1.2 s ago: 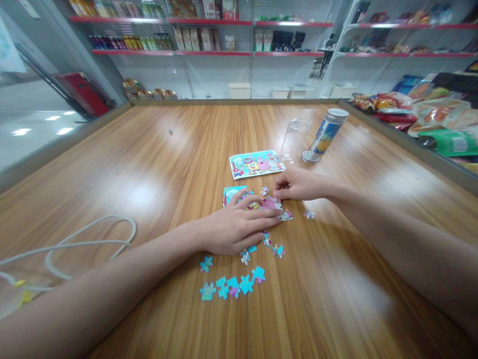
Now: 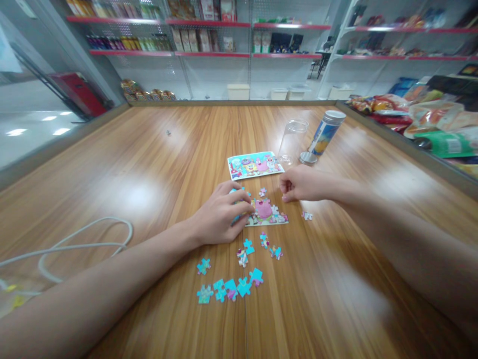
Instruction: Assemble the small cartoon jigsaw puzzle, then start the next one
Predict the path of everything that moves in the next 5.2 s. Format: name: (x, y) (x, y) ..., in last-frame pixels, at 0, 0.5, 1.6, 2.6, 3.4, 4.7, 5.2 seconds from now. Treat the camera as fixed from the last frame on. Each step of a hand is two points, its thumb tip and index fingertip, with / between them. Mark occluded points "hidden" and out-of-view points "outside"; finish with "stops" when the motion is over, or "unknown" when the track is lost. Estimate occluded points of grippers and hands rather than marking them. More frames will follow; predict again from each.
left hand: (247, 217)/(255, 214) (248, 217)/(254, 213) (248, 217)/(256, 214) (248, 217)/(255, 214) (247, 216)/(254, 213) (238, 214)/(253, 209) (229, 204)/(247, 202)
right hand: (287, 199)/(288, 197) (285, 207)/(283, 209) (289, 201)/(288, 200) (320, 227)/(310, 213) (309, 227)/(302, 215) (308, 225)/(312, 222) (271, 257)/(273, 261)

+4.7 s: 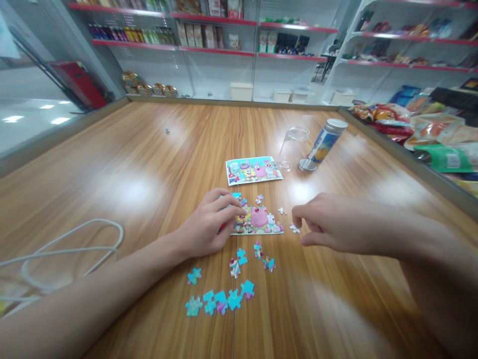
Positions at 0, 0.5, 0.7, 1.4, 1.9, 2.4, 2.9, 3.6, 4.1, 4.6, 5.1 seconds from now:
pink puzzle piece: (260, 199) (260, 199) (260, 199) (260, 199) (259, 201) (258, 205) (268, 192) (270, 195) (261, 179) (256, 201) (256, 204)
left hand: (233, 221)/(249, 217) (225, 210)/(243, 210) (221, 209)/(241, 209) (198, 201)/(195, 209) (235, 219)/(249, 217) (241, 225)/(257, 210) stops
right hand: (304, 238)/(308, 234) (264, 269)/(266, 273) (256, 286)/(257, 289) (260, 286)/(283, 299) (261, 196)/(263, 194) (258, 201)/(264, 201) (269, 193)/(270, 194) (272, 196)/(275, 196) (267, 181)/(261, 181) (259, 197)/(253, 197) (256, 201)/(254, 203)

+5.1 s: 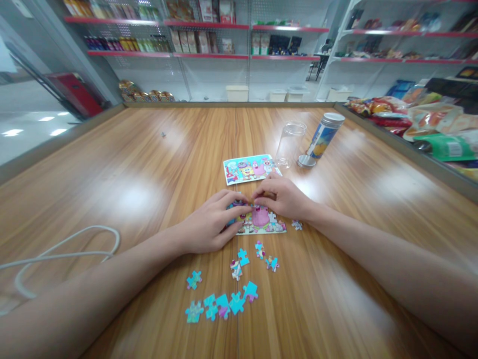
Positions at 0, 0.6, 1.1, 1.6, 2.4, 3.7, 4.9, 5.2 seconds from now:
pink and blue puzzle piece: (297, 225) (297, 225) (296, 221) (296, 221) (270, 206) (274, 186) stops
left hand: (241, 225)/(255, 212) (240, 225)/(257, 212) (239, 225)/(256, 212) (240, 225)/(257, 212) (240, 224)/(256, 211) (243, 230)/(249, 224) (238, 219)/(246, 217) (239, 218)/(251, 215)
right hand: (256, 200)/(253, 201) (283, 199)/(292, 199) (300, 228)/(301, 221) (302, 226)/(304, 220) (273, 207)/(271, 208) (272, 190)/(275, 193) (261, 226)/(256, 230) (271, 184)/(270, 183)

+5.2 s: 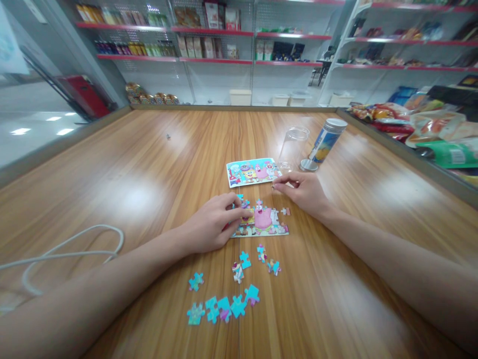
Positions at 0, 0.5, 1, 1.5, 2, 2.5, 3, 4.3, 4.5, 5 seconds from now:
pink and blue puzzle piece: (275, 187) (270, 204) (273, 196) (275, 196) (275, 196) (275, 196) (275, 196) (275, 196) (275, 196) hidden
white and pink puzzle piece: (285, 211) (285, 211) (285, 211) (284, 209) (285, 217) (278, 219) (277, 214) (275, 221) stops
white and brown puzzle piece: (238, 271) (238, 271) (238, 271) (238, 271) (238, 271) (238, 271) (238, 271) (244, 268) (244, 267) (260, 200)
left hand: (241, 221)/(253, 217) (241, 221)/(254, 217) (240, 221)/(254, 217) (240, 221)/(254, 217) (240, 221)/(254, 217) (239, 221)/(254, 217) (240, 221)/(253, 218) (239, 221)/(253, 219) (239, 221)/(254, 220) (235, 215)/(246, 208)
right hand: (274, 187)/(273, 186) (269, 200)/(269, 200) (273, 191)/(277, 188) (287, 211)/(287, 209) (287, 220)/(282, 215) (281, 225)/(281, 220) (280, 217)/(283, 214) (242, 280)/(244, 263) (242, 283)/(244, 266) (262, 198)/(258, 194)

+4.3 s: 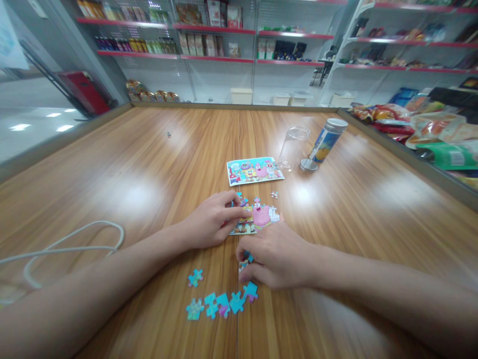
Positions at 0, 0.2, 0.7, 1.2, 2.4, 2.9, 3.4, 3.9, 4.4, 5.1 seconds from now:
white and brown puzzle piece: (243, 265) (244, 264) (260, 199) (259, 201) (267, 203) stops
left hand: (239, 219)/(253, 217) (239, 219)/(254, 218) (234, 213)/(246, 206) (235, 215)/(248, 209) (227, 213)/(243, 208) (227, 212)/(242, 208) (227, 212)/(242, 208) (227, 213)/(242, 208) (228, 217)/(249, 210) (227, 223)/(259, 219)
right hand: (242, 277)/(243, 261) (241, 280)/(243, 263) (262, 196)/(258, 193) (262, 197)/(259, 193) (269, 197)/(262, 196) (269, 200)/(264, 202) (272, 195)/(268, 195) (272, 198)/(269, 198) (269, 209)/(268, 201) (278, 193)/(273, 196)

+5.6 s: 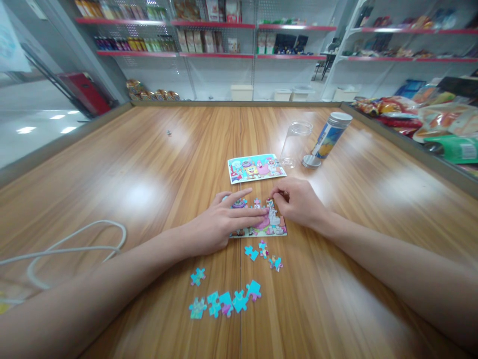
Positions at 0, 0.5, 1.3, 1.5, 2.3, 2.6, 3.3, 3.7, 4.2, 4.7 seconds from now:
white and brown puzzle piece: (270, 203) (270, 203) (268, 202) (268, 202) (271, 203) (273, 200) (280, 248) stops
blue, white and red puzzle piece: (263, 249) (263, 249) (263, 249) (263, 249) (263, 249) (263, 249) (263, 249) (263, 253) (268, 259) (268, 198)
left hand: (227, 225)/(267, 221) (228, 226)/(269, 221) (239, 227)/(269, 222) (240, 227)/(269, 220) (239, 227)/(269, 221) (237, 227)/(270, 221) (232, 229)/(265, 222) stops
right hand: (278, 196)/(273, 200) (277, 196)/(279, 203) (271, 198)/(274, 201) (271, 198)/(273, 201) (271, 198)/(268, 195) (275, 192)/(272, 193) (271, 224)/(264, 228) (267, 261)/(264, 250) (275, 262)/(270, 256) (268, 196)/(266, 197)

